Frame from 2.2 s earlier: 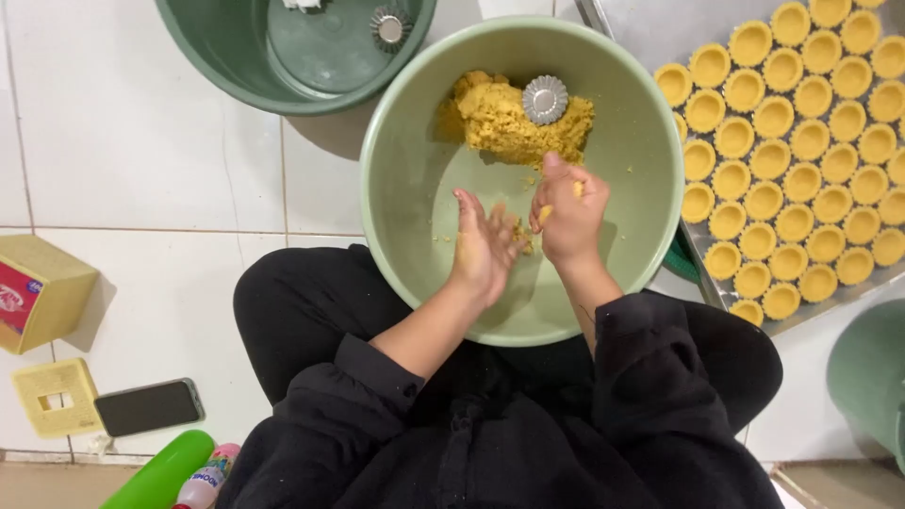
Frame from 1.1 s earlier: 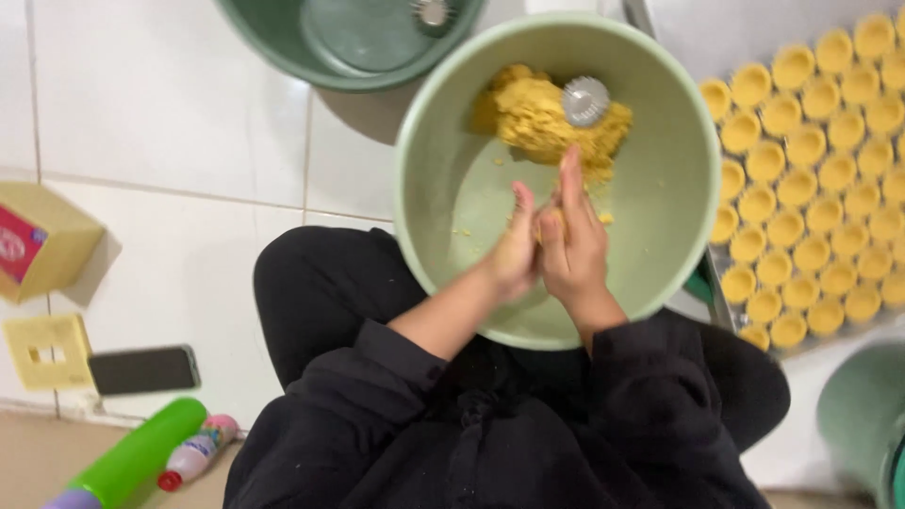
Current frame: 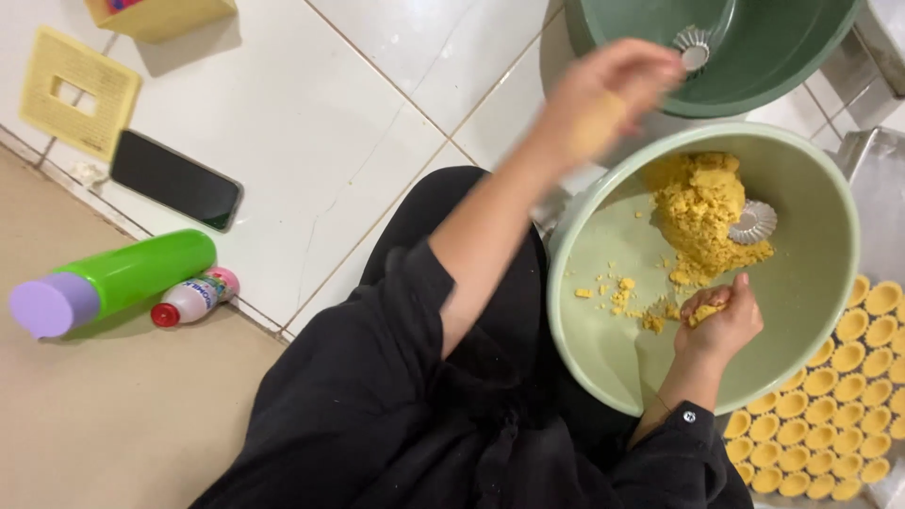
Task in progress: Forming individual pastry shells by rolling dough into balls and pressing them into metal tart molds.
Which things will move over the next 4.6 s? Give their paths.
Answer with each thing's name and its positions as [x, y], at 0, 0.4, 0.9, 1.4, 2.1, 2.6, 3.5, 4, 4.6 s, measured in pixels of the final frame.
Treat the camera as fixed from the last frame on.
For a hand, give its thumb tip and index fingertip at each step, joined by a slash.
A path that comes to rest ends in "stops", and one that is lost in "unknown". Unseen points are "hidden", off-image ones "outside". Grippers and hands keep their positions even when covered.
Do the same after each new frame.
small portion of yellow dough: [704, 311] [699, 303] [699, 304] [690, 302] [716, 291] [714, 302] [710, 328] [681, 295] [675, 292]
fluted metal tart mold: [752, 222] [752, 222] [752, 222] [752, 222] [752, 222] [767, 223] [710, 311] [682, 299] [672, 295]
left hand: [667, 67]/[679, 61] [580, 112]/[584, 106] [581, 129]/[572, 90] [569, 127]/[581, 133] [683, 241]/[692, 242] [677, 244]/[672, 222] [700, 290]/[723, 286] [672, 301]/[703, 284] [659, 289]/[681, 272]
right hand: [750, 280]/[727, 305] [741, 271]/[718, 295] [743, 269]/[714, 299] [734, 269]/[704, 297] [711, 264]/[706, 274] [785, 234]/[787, 232] [695, 333]/[738, 323] [684, 314]/[747, 294] [687, 307]/[713, 291]

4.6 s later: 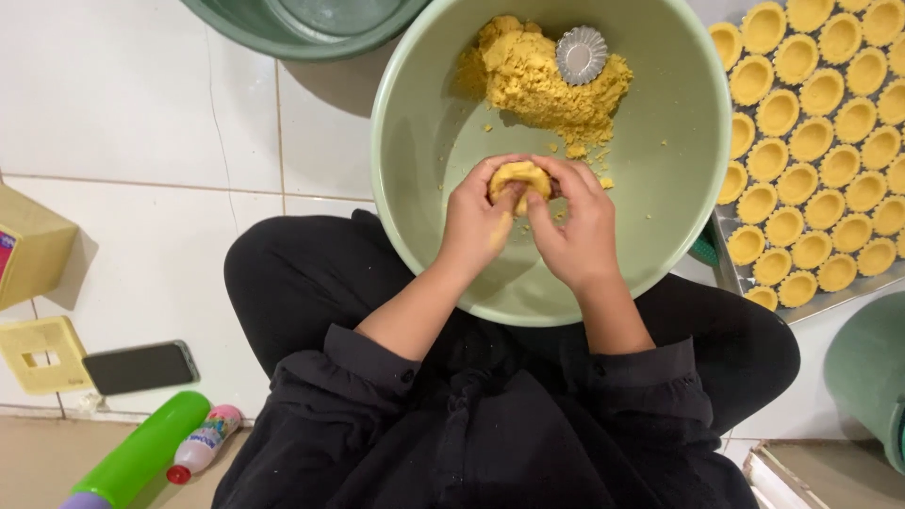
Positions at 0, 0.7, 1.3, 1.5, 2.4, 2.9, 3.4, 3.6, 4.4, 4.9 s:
small portion of yellow dough: [519, 181] [535, 189] [537, 188] [539, 187] [430, 182] [397, 57] outside [465, 64] [453, 128] [458, 114]
fluted metal tart mold: [519, 185] [534, 193] [536, 193] [538, 191] [427, 182] [389, 54] outside [458, 57] [453, 124] [458, 113]
light green plastic basin: [550, 148] [550, 148] [550, 148] [550, 148] [550, 148] [550, 148] [550, 148] [550, 148] [534, 117] [531, 134]
left hand: [514, 186]/[520, 157] [524, 195]/[537, 168] [528, 199]/[532, 168] [533, 195]/[533, 165] [437, 187]/[425, 167] [400, 72]/[390, 30] outside [457, 85]/[473, 23] [458, 132]/[439, 102] [460, 119]/[444, 96]
right hand: [531, 188]/[535, 159] [541, 178]/[547, 166] [537, 180]/[550, 168] [543, 176]/[556, 166] [695, 339]/[705, 313] [754, 438]/[757, 429] outside unknown

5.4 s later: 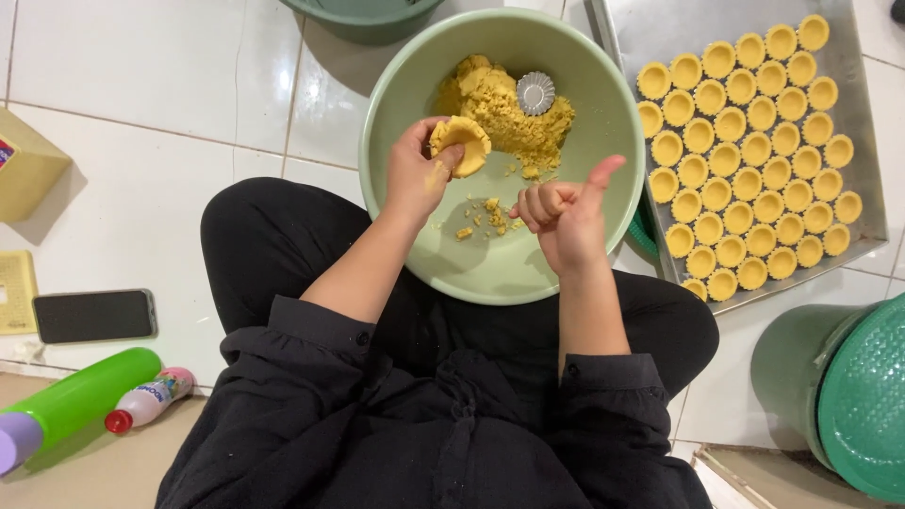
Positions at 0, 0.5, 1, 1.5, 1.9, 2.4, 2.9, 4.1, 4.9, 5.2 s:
small portion of yellow dough: [461, 146] [459, 146] [457, 145] [458, 145] [456, 145] [456, 148] [456, 149] [446, 155] [440, 161] [440, 162]
fluted metal tart mold: [461, 147] [459, 147] [457, 146] [458, 147] [456, 146] [456, 149] [456, 150] [445, 157] [439, 163] [440, 163]
left hand: [457, 146]/[447, 122] [455, 148]/[447, 124] [451, 152]/[448, 123] [454, 156]/[450, 126] [452, 155]/[445, 122] [454, 153]/[446, 124] [454, 155]/[444, 126] [448, 156]/[438, 134] [441, 163]/[431, 141] [442, 166]/[431, 141]
right hand: [627, 165]/[574, 216] [612, 166]/[578, 219] [527, 197]/[543, 229] [577, 174]/[582, 220] [524, 189]/[566, 218] [534, 173]/[550, 159] [572, 168]/[549, 193] outside/[775, 253] [823, 222]/[728, 263] [664, 204]/[701, 257]

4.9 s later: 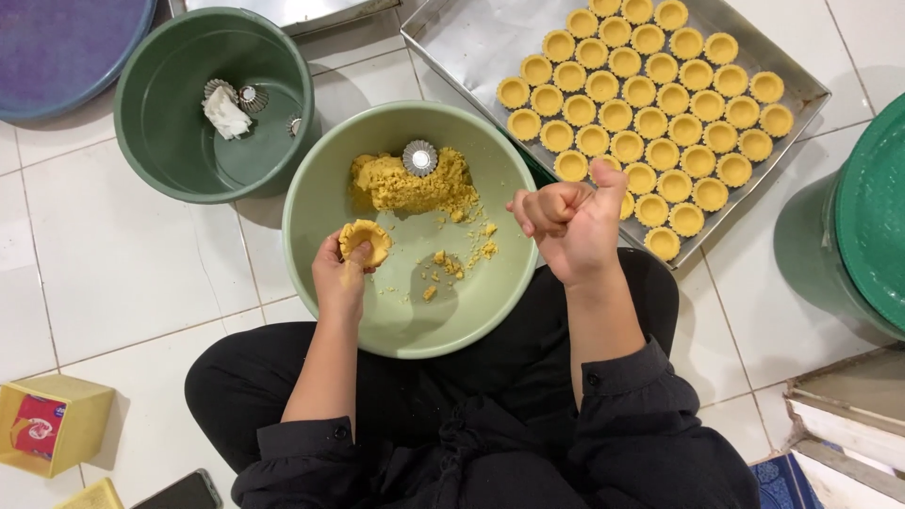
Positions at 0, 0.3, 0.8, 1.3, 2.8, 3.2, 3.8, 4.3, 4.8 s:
small portion of yellow dough: [365, 243] [364, 244] [363, 244] [366, 248] [367, 249] [372, 249] [369, 251] [383, 262] [391, 264]
fluted metal tart mold: [365, 245] [364, 245] [363, 245] [366, 249] [367, 251] [372, 250] [369, 253] [383, 265] [392, 266]
left hand: [364, 245]/[351, 231] [366, 246]/[350, 232] [364, 248]/[350, 233] [365, 249]/[351, 234] [365, 256]/[356, 236] [372, 251]/[360, 234] [367, 252]/[357, 237] [391, 270]/[379, 246] [388, 275]/[389, 245]
right hand: [619, 156]/[582, 222] [501, 202]/[562, 227] [565, 174]/[570, 222] [561, 181]/[567, 227] [592, 194]/[546, 252] [588, 181]/[552, 242] [518, 191]/[529, 248] [386, 262]/[383, 240] [395, 266]/[394, 250]

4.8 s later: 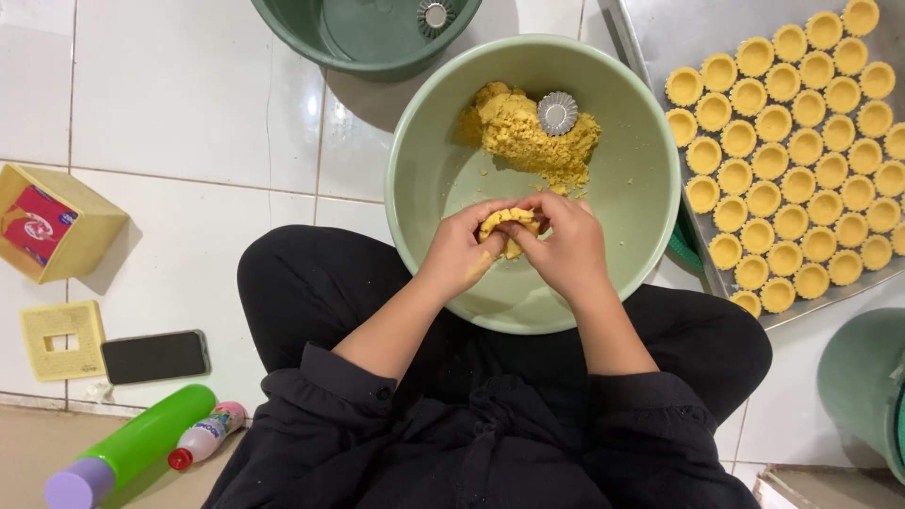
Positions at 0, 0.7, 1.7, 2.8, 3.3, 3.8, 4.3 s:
small portion of yellow dough: [509, 226] [497, 224] [500, 211] [488, 203] [490, 207] [508, 202] hidden
fluted metal tart mold: [509, 229] hidden [500, 211] [488, 203] [490, 207] [508, 205] hidden
left hand: [500, 237]/[513, 204] [497, 225]/[495, 203] [499, 211]/[497, 184] [489, 207]/[484, 180] [487, 203]/[489, 178] [507, 210]/[508, 188] [522, 209]/[520, 200]
right hand: [512, 230]/[523, 214] [481, 304]/[481, 226] [562, 185]/[565, 177] [625, 157]/[599, 215] [541, 200]/[541, 165] [483, 314]/[477, 244] [487, 309]/[488, 225]

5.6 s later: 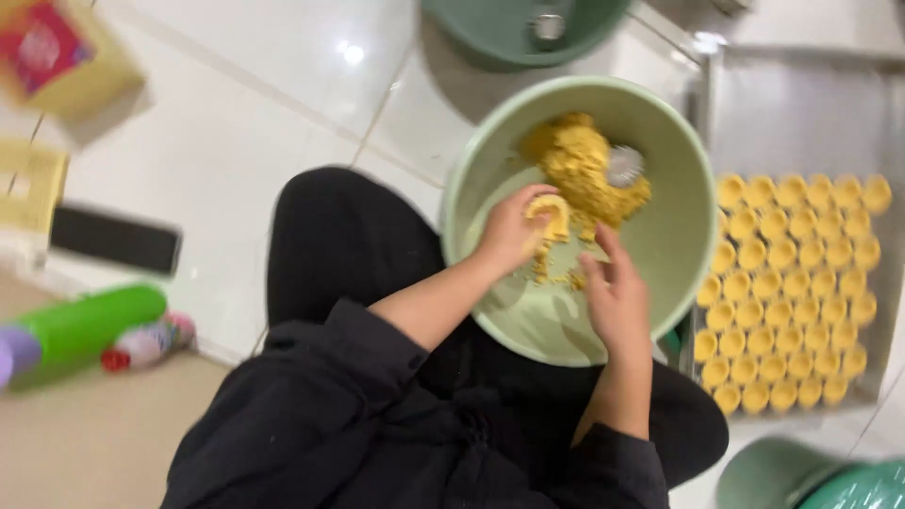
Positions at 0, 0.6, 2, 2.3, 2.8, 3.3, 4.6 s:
small portion of yellow dough: [549, 216] [550, 245] [585, 240] [581, 248] [581, 264] [557, 219] [557, 247]
fluted metal tart mold: [549, 218] [550, 248] [584, 241] [581, 249] [581, 265] [557, 220] [557, 249]
left hand: [546, 220]/[555, 191] [535, 196]/[543, 164] [551, 234]/[559, 202] [569, 252]/[578, 230] [572, 273]/[593, 242] [570, 220]/[563, 207] [569, 252]/[574, 231]
right hand: [585, 262]/[602, 227] [578, 227]/[549, 229] [612, 234]/[603, 217] [578, 251]/[606, 221] [581, 259]/[598, 247] [611, 251]/[657, 230] [577, 279]/[629, 195]

